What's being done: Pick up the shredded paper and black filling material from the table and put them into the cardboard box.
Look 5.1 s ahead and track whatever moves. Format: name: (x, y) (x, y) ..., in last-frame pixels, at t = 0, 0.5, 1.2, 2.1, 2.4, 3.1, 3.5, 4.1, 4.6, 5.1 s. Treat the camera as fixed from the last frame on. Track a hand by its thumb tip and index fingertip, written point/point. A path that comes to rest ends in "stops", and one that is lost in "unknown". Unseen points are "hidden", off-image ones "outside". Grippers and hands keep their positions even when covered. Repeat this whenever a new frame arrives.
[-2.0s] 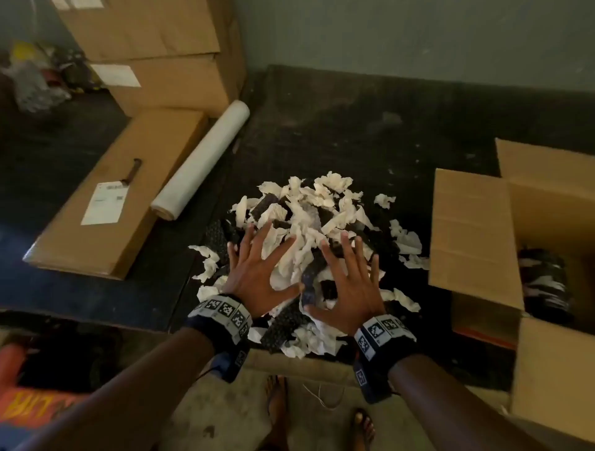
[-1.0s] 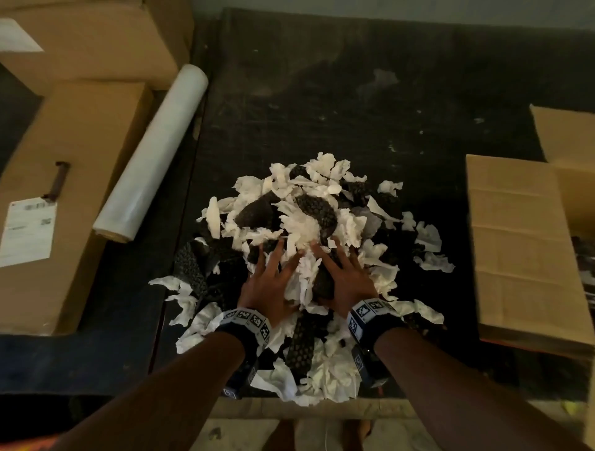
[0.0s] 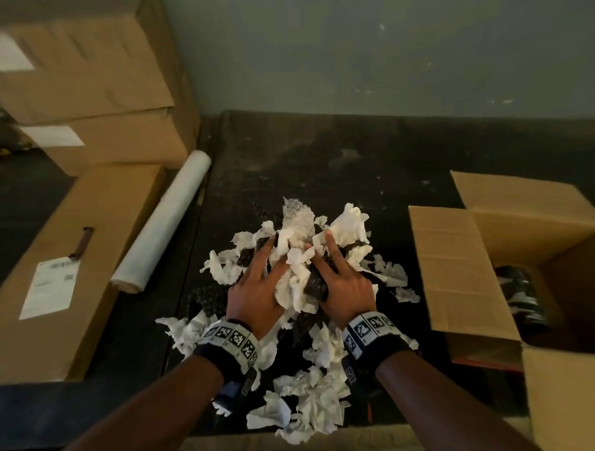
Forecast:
bunch of shredded paper and black filling: (297, 256) (316, 229) outside outside outside (586, 289) (534, 298) (546, 302) (575, 302) (535, 301)
left hand: (295, 295)/(292, 257) (313, 267)/(309, 221) (531, 193)/(557, 124) (592, 318)/(556, 251) outside/(568, 238) (564, 325)/(541, 252) (497, 320)/(494, 261) (502, 310)/(488, 257) (555, 326)/(529, 251) (502, 312)/(490, 257)
right hand: (312, 301)/(311, 249) (327, 266)/(332, 217) (541, 199)/outside outside/(574, 252) outside/(570, 242) outside/(550, 241) (559, 311)/(547, 261) (564, 318)/(544, 260) (576, 329)/(542, 252) (546, 320)/(522, 262)

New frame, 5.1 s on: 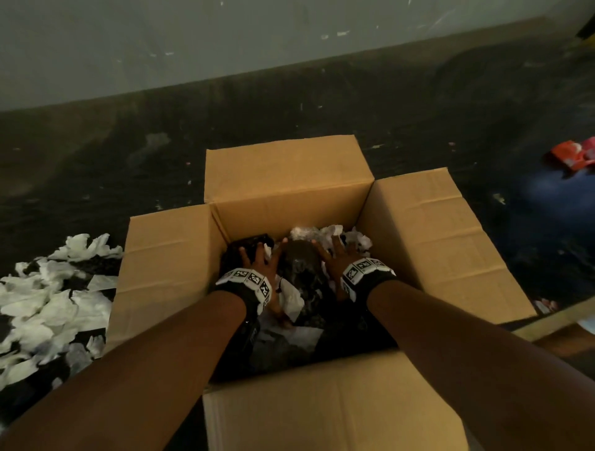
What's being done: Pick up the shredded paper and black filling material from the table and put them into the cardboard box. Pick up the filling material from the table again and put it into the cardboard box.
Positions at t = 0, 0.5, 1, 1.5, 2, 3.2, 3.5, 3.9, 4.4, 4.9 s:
bunch of shredded paper and black filling: (299, 293) (271, 294) stops
bunch of shredded paper and black filling: (51, 302) (51, 302) (51, 302) (51, 302) (51, 302) (48, 345) (46, 344) (45, 342) (41, 337) (64, 327)
left hand: (286, 307)/(277, 243) (293, 243)/(284, 188) (47, 289)/outside outside outside outside outside outside outside outside
right hand: (337, 300)/(316, 237) (308, 242)/(316, 185) (60, 286)/(52, 193) outside outside/(68, 400) outside outside outside outside (21, 447)/(79, 359)

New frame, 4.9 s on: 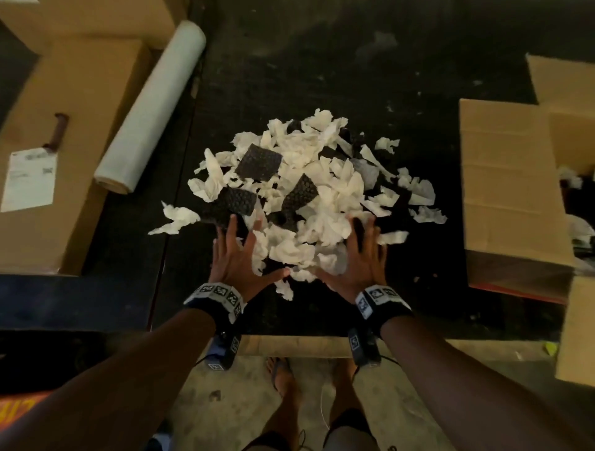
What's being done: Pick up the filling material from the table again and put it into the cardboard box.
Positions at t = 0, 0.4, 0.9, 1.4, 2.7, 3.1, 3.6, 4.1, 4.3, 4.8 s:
bunch of shredded paper and black filling: (297, 191) (297, 179) (300, 176) (300, 167) (290, 171) (292, 174) (290, 152) (308, 74) (350, 36) outside
left hand: (288, 270)/(256, 217) (295, 249)/(268, 202) (315, 237)/(298, 183) (303, 210)/(274, 144) (294, 186)/(285, 155) (283, 192)/(282, 162) (278, 161)/(279, 131) (288, 77)/(293, 29) (333, 46)/outside outside
right hand: (311, 268)/(352, 217) (314, 257)/(334, 208) (308, 239)/(320, 189) (318, 196)/(349, 129) (289, 187)/(293, 146) (295, 183)/(295, 146) (302, 162)/(295, 121) (318, 89)/(315, 29) (364, 54)/outside outside

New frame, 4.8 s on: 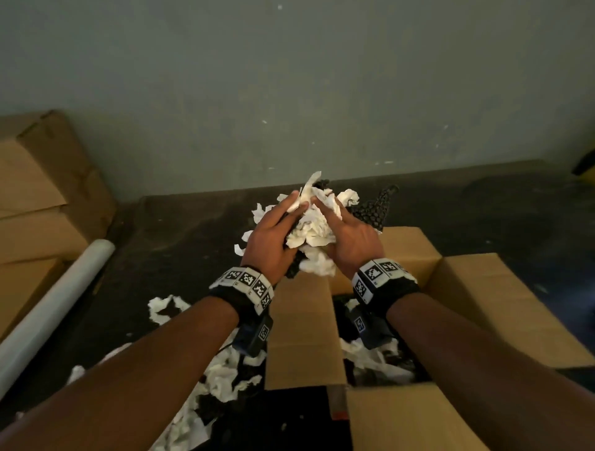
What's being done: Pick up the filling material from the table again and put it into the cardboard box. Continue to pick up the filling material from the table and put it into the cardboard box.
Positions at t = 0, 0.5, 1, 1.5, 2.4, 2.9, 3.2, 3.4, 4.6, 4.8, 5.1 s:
bunch of shredded paper and black filling: (311, 226) (397, 281) (411, 314) (390, 323) (398, 326) (403, 324) stops
bunch of white shredded paper: (205, 391) (205, 391) (205, 391) (205, 391) (205, 391) (205, 391) (205, 391) (205, 391) (166, 363) (181, 363) (178, 362)
left hand: (298, 233)/(304, 201) (394, 300)/(397, 261) (412, 337)/(399, 266) (397, 367)/(391, 297) (391, 323)/(389, 276) (304, 310)/(298, 264) (196, 377)/(184, 331) (152, 430)/(141, 383) (169, 363)/(164, 337) stops
right hand: (323, 242)/(314, 196) (401, 308)/(403, 255) (427, 342)/(410, 264) (419, 352)/(392, 289) (412, 318)/(399, 271) (316, 303)/(313, 262) (207, 365)/(209, 322) (171, 418)/(178, 368) (189, 365)/(209, 330) (240, 336)/(265, 316) (218, 340)/(245, 325)

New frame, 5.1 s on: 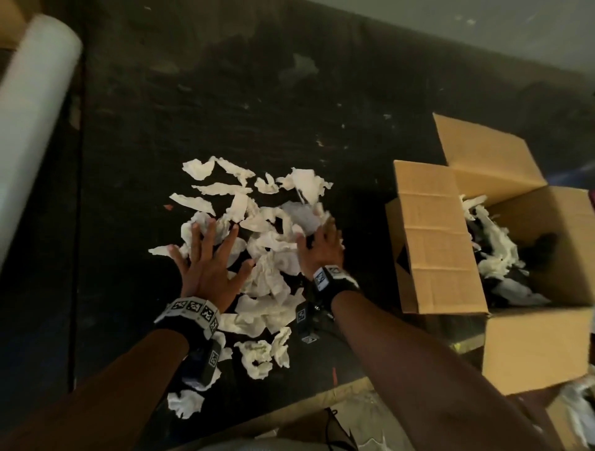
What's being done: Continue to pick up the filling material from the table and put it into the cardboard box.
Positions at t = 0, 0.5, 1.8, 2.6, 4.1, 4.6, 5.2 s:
bunch of white shredded paper: (263, 256) (252, 235) (249, 234) (241, 280) (236, 299) (230, 291) (239, 300)
left hand: (250, 259)/(234, 226) (242, 210)/(222, 177) (248, 231)/(252, 186) (241, 299)/(243, 247) (276, 355)/(226, 272) (264, 325)/(225, 276) (271, 343)/(219, 270)
right hand: (300, 233)/(324, 218) (283, 200)/(306, 172) (262, 221)/(258, 185) (259, 294)/(253, 248) (262, 343)/(226, 255) (251, 322)/(234, 262) (259, 330)/(248, 251)

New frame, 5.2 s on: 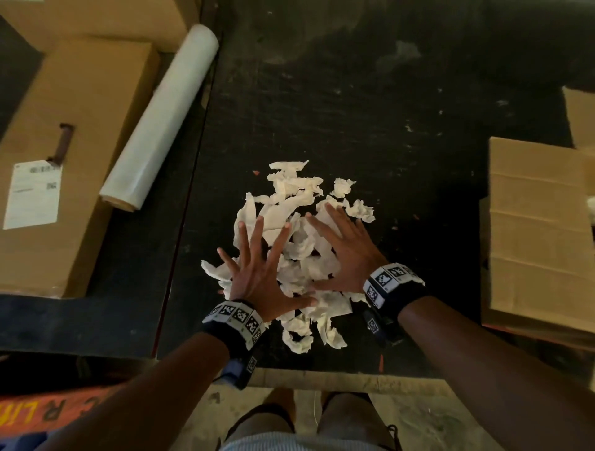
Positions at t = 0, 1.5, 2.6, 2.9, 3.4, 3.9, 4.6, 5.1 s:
bunch of white shredded paper: (296, 253) (290, 243) (303, 207) (350, 137) outside outside outside outside
left hand: (317, 301)/(284, 224) (281, 283)/(286, 236) (278, 239)/(294, 197) (322, 168)/(346, 111) outside outside outside (558, 278)/outside
right hand: (309, 287)/(311, 213) (309, 278)/(300, 240) (350, 232)/(314, 195) (403, 167)/(369, 115) outside outside outside outside

